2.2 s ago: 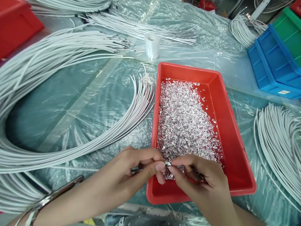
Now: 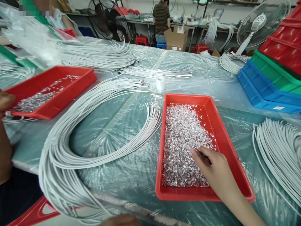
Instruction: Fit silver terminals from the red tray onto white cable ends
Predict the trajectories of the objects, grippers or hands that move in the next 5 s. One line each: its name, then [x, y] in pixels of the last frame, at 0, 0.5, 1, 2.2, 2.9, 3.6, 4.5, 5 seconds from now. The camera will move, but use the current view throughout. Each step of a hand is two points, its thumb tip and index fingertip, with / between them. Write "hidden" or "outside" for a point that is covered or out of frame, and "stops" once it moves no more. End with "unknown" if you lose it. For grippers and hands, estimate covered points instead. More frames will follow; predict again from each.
small dark thread snips: [204, 156] [201, 159] [197, 160] [183, 163] [180, 165] [176, 164] [175, 164] [197, 169]
white cable: hidden [121, 191] [121, 192] [117, 160] [119, 161] [121, 160] stops
right hand: [192, 152]/[201, 166] [191, 153]/[197, 166] [187, 156]/[187, 161] [179, 165]/[172, 163] [177, 170]/[171, 162] [175, 168]/[163, 167] [174, 166]/[165, 172] [184, 168]/[180, 157]

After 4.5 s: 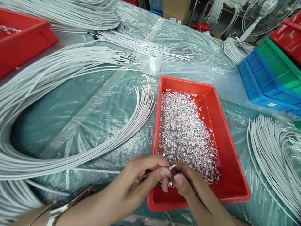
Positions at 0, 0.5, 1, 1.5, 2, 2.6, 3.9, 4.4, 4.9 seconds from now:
small dark thread snips: [176, 171] [205, 178] [193, 196] [195, 191] [195, 188] [196, 182] [189, 223] [185, 168] [178, 174]
white cable: [98, 171] [98, 169] [99, 168] [102, 167] [103, 167] [105, 169] [84, 181] [86, 177] [87, 176]
left hand: [167, 168]/[167, 190] [170, 169]/[160, 190] [170, 172]/[166, 191] [170, 178]/[171, 190] [169, 187]/[174, 190] [162, 188]/[173, 200] [167, 170]/[157, 194] [169, 169]/[165, 187] [168, 171]/[164, 190]
right hand: [175, 175]/[162, 181] [186, 173]/[183, 162] [184, 177]/[176, 175] [177, 187]/[180, 191] [185, 191]/[181, 193] [178, 187]/[181, 199] [187, 188]/[176, 186] [187, 178]/[177, 162] [177, 179]/[165, 172]

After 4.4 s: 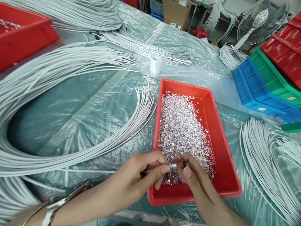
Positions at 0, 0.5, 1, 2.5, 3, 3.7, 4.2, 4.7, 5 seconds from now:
small dark thread snips: [183, 164] [176, 170] [175, 170] [180, 166] [192, 186] [194, 174] [193, 167] [198, 167] [197, 178]
white cable: [92, 171] [93, 170] [96, 168] [99, 168] [100, 165] [105, 166] [110, 164] [106, 168] [97, 171]
left hand: [169, 165]/[165, 181] [167, 166]/[163, 185] [167, 169]/[164, 184] [160, 171]/[167, 169] [162, 172]/[171, 168] [164, 180]/[174, 176] [163, 181]/[174, 177] [165, 172]/[171, 174] [164, 167]/[166, 173]
right hand: [185, 174]/[176, 160] [176, 174]/[164, 168] [175, 175]/[159, 169] [176, 171]/[170, 158] [181, 174]/[173, 171] [178, 173]/[178, 182] [175, 175]/[178, 179] [178, 169]/[178, 170] [172, 177]/[179, 169]

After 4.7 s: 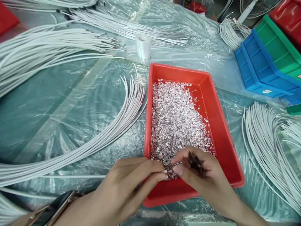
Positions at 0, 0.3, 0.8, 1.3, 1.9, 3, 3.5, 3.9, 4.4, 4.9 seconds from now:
small dark thread snips: [196, 163] [195, 179] [190, 180] [188, 189] [190, 191] [195, 155] [198, 154] [196, 152] [196, 156] [193, 156]
white cable: [80, 176] [68, 182] [63, 184] [64, 184] [67, 182] outside [79, 225] outside outside hidden
left hand: [159, 171]/[165, 173] [157, 166]/[160, 172] [157, 167]/[157, 187] [159, 166]/[158, 187] [158, 164]/[159, 178] [117, 197]/[112, 224] [137, 225]/[143, 220] [136, 218]/[140, 220] [129, 222]/[135, 217] outside
right hand: [173, 168]/[173, 168] [165, 178]/[172, 170] [169, 169]/[168, 176] [169, 174]/[163, 177] [167, 180]/[160, 190] [183, 153]/[183, 157] [181, 152]/[185, 154] [182, 150]/[185, 155] [182, 154]/[184, 156] [179, 156]/[180, 154]

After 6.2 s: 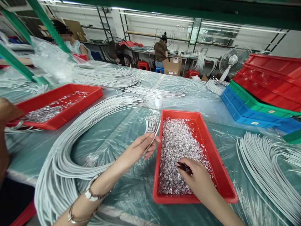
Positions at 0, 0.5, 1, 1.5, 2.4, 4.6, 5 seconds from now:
small dark thread snips: [185, 168] [188, 163] [183, 166] [183, 167] [179, 168] [197, 171] [193, 168]
white cable: [151, 143] [120, 171] [124, 166] [124, 167] [126, 168] [140, 162] [140, 161]
left hand: [157, 135]/[160, 144] [176, 156]/[177, 170] [175, 164]/[182, 167] [174, 165]/[179, 166] [170, 172]/[174, 172] [174, 188]/[189, 179] [171, 185]/[184, 177]
right hand: [181, 166]/[178, 171] [187, 165]/[180, 159] [180, 171]/[175, 160] [180, 172]/[174, 161] [180, 168]/[172, 164] [184, 183]/[190, 185] [181, 175]/[189, 183]

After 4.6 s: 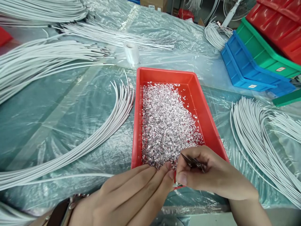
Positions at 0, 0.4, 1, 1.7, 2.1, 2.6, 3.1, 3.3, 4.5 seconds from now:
small dark thread snips: [194, 163] [189, 162] [197, 165] [195, 172] [195, 172] [195, 173] [195, 175] [194, 177] [199, 138]
white cable: [78, 175] [70, 177] [52, 190] [53, 191] [55, 191] [56, 190] [56, 190] [57, 187] hidden
left hand: [157, 203]/[184, 184] [152, 201]/[174, 179] [160, 163]/[167, 169] [157, 160]/[167, 160] [157, 160]/[165, 160] [157, 160]/[165, 159] [155, 162]/[163, 157] [154, 159]/[161, 155] unknown
right hand: [174, 184]/[184, 186] [169, 180]/[182, 187] [170, 161]/[167, 162] [172, 159]/[169, 165] [172, 160]/[167, 167] [171, 161]/[167, 166] [173, 162]/[168, 169] [170, 170]/[164, 179] [183, 133]/[188, 143]

